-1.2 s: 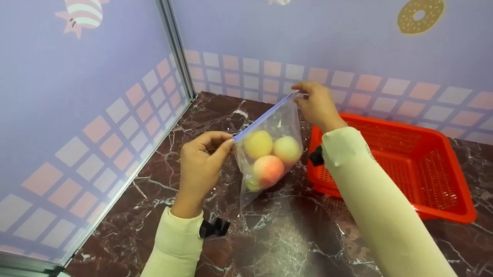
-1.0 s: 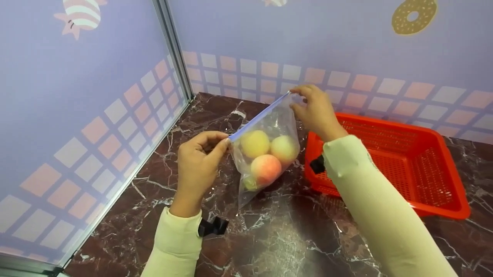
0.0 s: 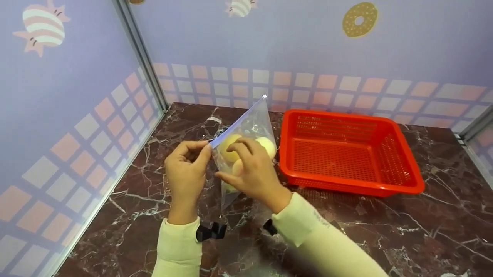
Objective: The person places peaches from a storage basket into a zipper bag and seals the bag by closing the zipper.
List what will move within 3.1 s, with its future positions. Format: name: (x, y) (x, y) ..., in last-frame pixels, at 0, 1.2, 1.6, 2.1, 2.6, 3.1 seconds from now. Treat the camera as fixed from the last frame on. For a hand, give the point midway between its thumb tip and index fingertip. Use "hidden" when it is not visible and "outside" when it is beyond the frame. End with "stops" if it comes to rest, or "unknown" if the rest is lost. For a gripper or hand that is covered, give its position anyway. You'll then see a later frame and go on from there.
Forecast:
left hand: (206, 142) (216, 118) (232, 111) (254, 105) (263, 109) (256, 109)
right hand: (221, 158) (228, 154) (228, 159) (229, 166) (232, 170) (236, 171)

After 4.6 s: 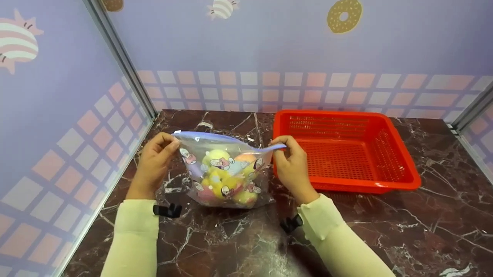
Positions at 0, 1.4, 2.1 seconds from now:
left hand: (178, 140) (173, 134) (189, 121)
right hand: (271, 142) (270, 138) (268, 122)

